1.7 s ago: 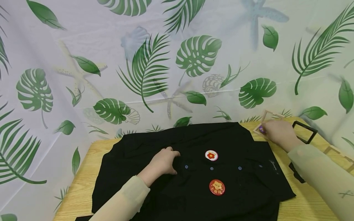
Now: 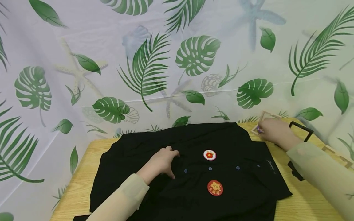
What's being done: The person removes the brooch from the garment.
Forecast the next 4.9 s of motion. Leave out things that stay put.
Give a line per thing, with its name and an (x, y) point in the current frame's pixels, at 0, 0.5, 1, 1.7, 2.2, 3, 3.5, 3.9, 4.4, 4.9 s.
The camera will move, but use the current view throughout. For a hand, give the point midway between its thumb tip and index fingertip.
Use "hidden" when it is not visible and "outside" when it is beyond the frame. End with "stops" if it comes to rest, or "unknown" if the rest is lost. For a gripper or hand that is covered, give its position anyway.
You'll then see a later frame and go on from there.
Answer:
right hand: (260, 130) (250, 127) (240, 129) (228, 138) (220, 142) (213, 150) stops

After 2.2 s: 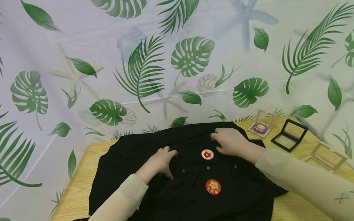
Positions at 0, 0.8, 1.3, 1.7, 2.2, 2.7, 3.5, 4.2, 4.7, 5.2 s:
right hand: (218, 141) (211, 149) (210, 151) (210, 151) (210, 152) (210, 151) (211, 151) (212, 149) stops

